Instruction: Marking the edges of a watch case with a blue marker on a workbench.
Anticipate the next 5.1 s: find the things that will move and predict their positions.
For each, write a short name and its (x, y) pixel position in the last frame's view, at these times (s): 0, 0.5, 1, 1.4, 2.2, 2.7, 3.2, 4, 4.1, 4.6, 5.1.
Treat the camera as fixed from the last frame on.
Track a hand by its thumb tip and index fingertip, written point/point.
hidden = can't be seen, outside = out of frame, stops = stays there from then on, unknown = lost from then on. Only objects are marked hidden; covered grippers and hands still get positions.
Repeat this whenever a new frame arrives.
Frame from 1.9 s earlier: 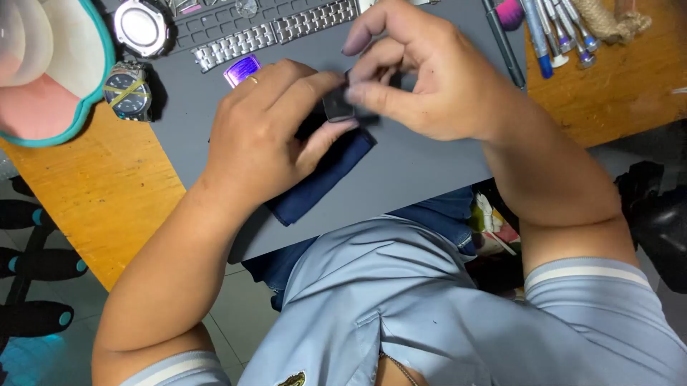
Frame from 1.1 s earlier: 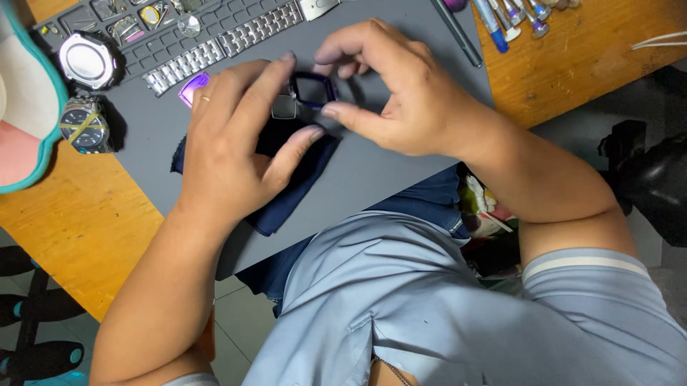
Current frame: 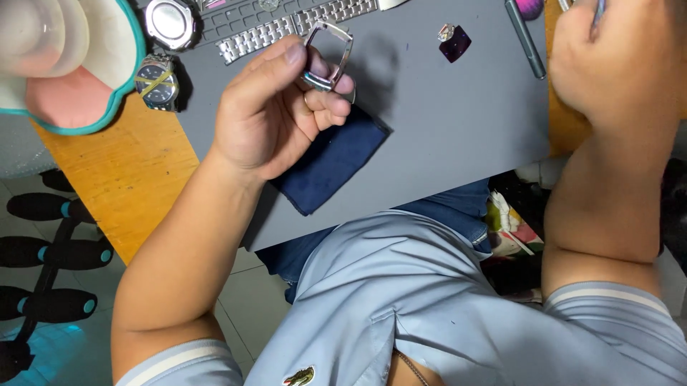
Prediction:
rectangular metal watch case: (326, 56) (311, 51) (332, 49) (312, 45) (304, 43) (305, 40) (298, 44) (302, 32) (310, 42) (341, 74) (333, 69)
blue and silver marker: (598, 13) (389, 9) (395, 24) (382, 29) (415, 22) (423, 57) (418, 45) (527, 22) (502, 37) (491, 45) (468, 46)
blue marker cap: hidden (367, 4) (379, 18) (368, 24) (392, 8) outside (385, 25) outside stops
left hand: (297, 53)/(319, 73) (287, 47)/(308, 62) (308, 56)/(331, 43) (291, 50)/(299, 28) (284, 43)/(292, 26) (282, 38)/(295, 26) (279, 36)/(286, 36) (319, 74)/outside (333, 83)/outside (366, 120)/(339, 28) (359, 116)/(323, 27)
right hand: (597, 3)/(605, 3) (392, 19)/(396, 5) (397, 26)/(394, 18) (382, 33)/(380, 19) (381, 17)/(383, 5) outside/(387, 11) (374, 85)/outside (434, 22)/outside (422, 29)/outside (392, 59)/(399, 32) (407, 31)/(397, 10)

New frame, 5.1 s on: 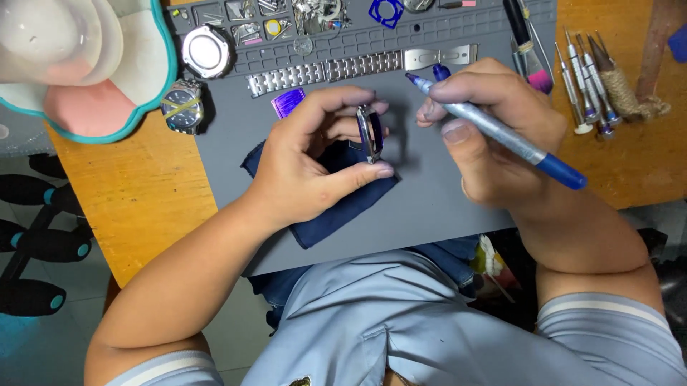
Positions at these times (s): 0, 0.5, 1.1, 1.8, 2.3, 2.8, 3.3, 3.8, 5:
rectangular metal watch case: (369, 133) (377, 133) (377, 138) (383, 144) (382, 145) (383, 144) (385, 147) stops
blue and silver marker: (496, 131) (495, 124) (486, 153) (468, 171) (460, 174) (462, 175) (477, 171) (476, 161) (482, 150)
left hand: (386, 176)/(366, 94) (389, 168)/(371, 98) (396, 174)/(375, 103) (396, 178)/(379, 108) (395, 177)/(379, 110) (396, 177)/(379, 112) (396, 177)/(385, 118) (393, 174)/(386, 118) (393, 174)/(388, 122)
right hand: (448, 119)/(440, 96) (452, 122)/(438, 83) (425, 150)/(432, 131) (409, 163)/(420, 147) (408, 162)/(415, 151) (410, 167)/(413, 153) (419, 174)/(416, 161) (415, 175)/(410, 160) (420, 156)/(425, 151)

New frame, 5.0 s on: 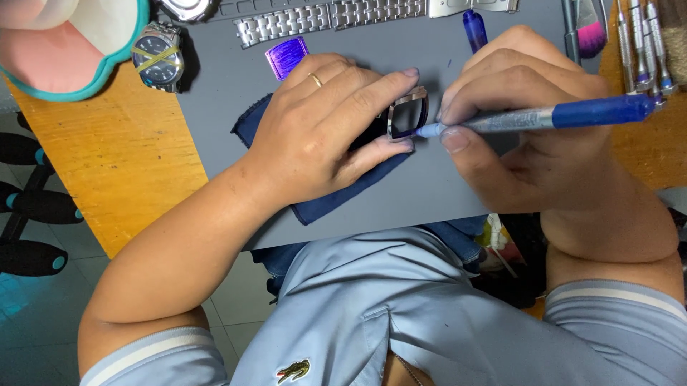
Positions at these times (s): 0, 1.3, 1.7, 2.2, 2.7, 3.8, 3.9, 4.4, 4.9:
rectangular metal watch case: (407, 114) (400, 116) (401, 116) (400, 113) (394, 107) (397, 114) stops
blue and silver marker: (531, 119) (524, 128) (527, 126) (525, 126) (534, 140) (515, 148) (521, 148) (528, 146) (528, 152)
left hand: (410, 146)/(408, 78) (413, 155)/(400, 74) (414, 159)/(398, 76) (413, 160)/(396, 71) (399, 145)/(398, 67) (399, 150)/(404, 78) (398, 149)/(403, 77) (397, 153)/(406, 82) (398, 155)/(402, 83)
right hand: (448, 124)/(453, 118) (441, 128)/(452, 114) (444, 125)/(451, 102) (443, 124)/(449, 92) (445, 128)/(457, 101) (445, 133)/(444, 109) (446, 133)/(448, 106) (446, 130)/(455, 107) (443, 134)/(452, 118)

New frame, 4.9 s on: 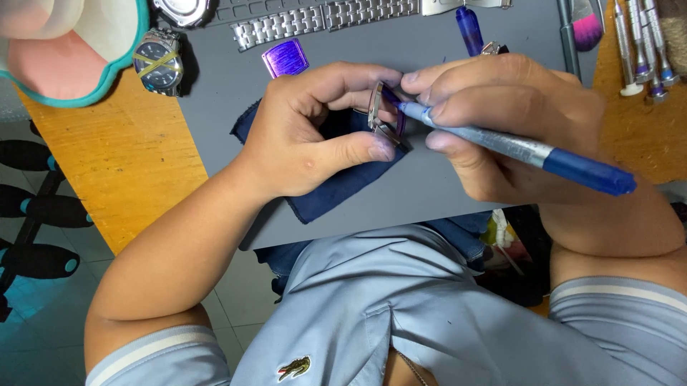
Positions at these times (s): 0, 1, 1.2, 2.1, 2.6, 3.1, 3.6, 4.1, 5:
blue and silver marker: (515, 146) (524, 140) (508, 149) (516, 144) (509, 148) (520, 141) (535, 135) (534, 142) (533, 144)
left hand: (390, 152)/(393, 81) (370, 131)/(394, 117) (373, 134)/(393, 115) (378, 145)/(393, 107) (383, 159)/(397, 99) (384, 166)/(395, 88) (393, 172)/(400, 80) (394, 171)/(402, 76) (395, 169)/(403, 75)
right hand: (432, 130)/(441, 114) (435, 137)/(443, 109) (426, 136)/(435, 115) (428, 143)/(431, 118) (426, 145)/(427, 126) (430, 138)/(434, 115) (440, 139)/(442, 114) stops

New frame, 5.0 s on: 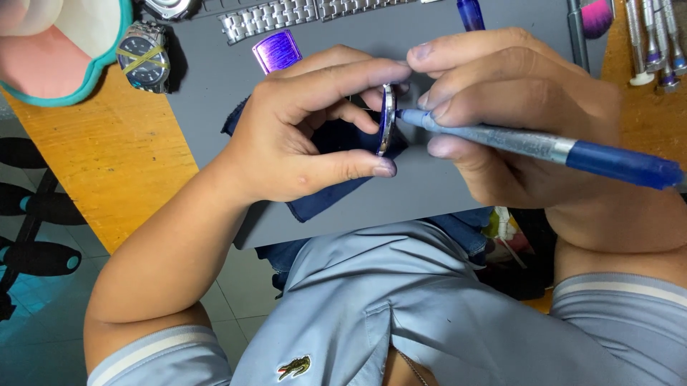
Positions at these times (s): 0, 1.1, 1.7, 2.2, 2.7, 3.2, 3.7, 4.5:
rectangular metal watch case: (386, 119) (389, 121) (392, 118) (388, 109) (397, 122) (393, 115) (380, 95) (380, 102)
blue and silver marker: (539, 145) (542, 149) (535, 150) (562, 98) (473, 104) (468, 100) (574, 125) (524, 142)
left hand: (391, 169)/(399, 70) (397, 165)/(403, 74) (398, 156)/(405, 71) (396, 142)/(390, 65) (385, 145)/(406, 117) (390, 157)/(383, 77) (386, 143)/(371, 49) (383, 145)/(373, 60)
right hand: (436, 137)/(440, 114) (441, 139)/(443, 114) (437, 145)/(438, 125) (510, 108)/(512, 75) (392, 164)/(453, 91) (394, 126)/(442, 106) (513, 98)/(516, 55) (450, 136)/(438, 98)

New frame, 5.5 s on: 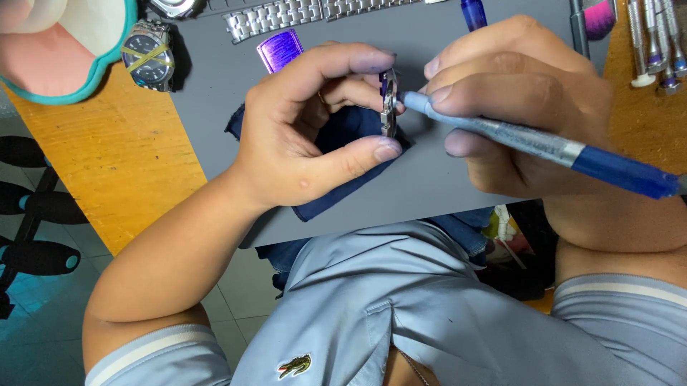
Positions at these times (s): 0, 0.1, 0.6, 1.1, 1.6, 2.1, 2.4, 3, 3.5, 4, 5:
rectangular metal watch case: (389, 103) (389, 103) (391, 105) (395, 109) (393, 105) (393, 81) (397, 89) (401, 88) (407, 98) (393, 91) (401, 94)
blue and silver marker: (539, 143) (539, 139) (544, 140) (551, 122) (559, 93) (474, 82) (478, 82) (502, 81) (511, 86) (587, 126) (516, 145)
left hand: (393, 149)/(379, 58) (392, 149)/(379, 58) (393, 149)/(382, 59) (401, 151)/(392, 68) (399, 140)/(391, 61) (396, 122)/(349, 12) (397, 133)/(340, 6) (394, 138)/outside (398, 148)/(323, 10) (394, 144)/(316, 1) (401, 140)/(342, 15)
right hand: (452, 144)/(441, 102) (453, 140)/(440, 101) (452, 140)/(439, 98) (454, 135)/(441, 94) (498, 104)/(470, 71) (408, 115)/(427, 60) (409, 122)/(431, 65) (422, 132)/(465, 59) (423, 148)/(467, 75) (523, 122)/(501, 61) (449, 144)/(448, 101)

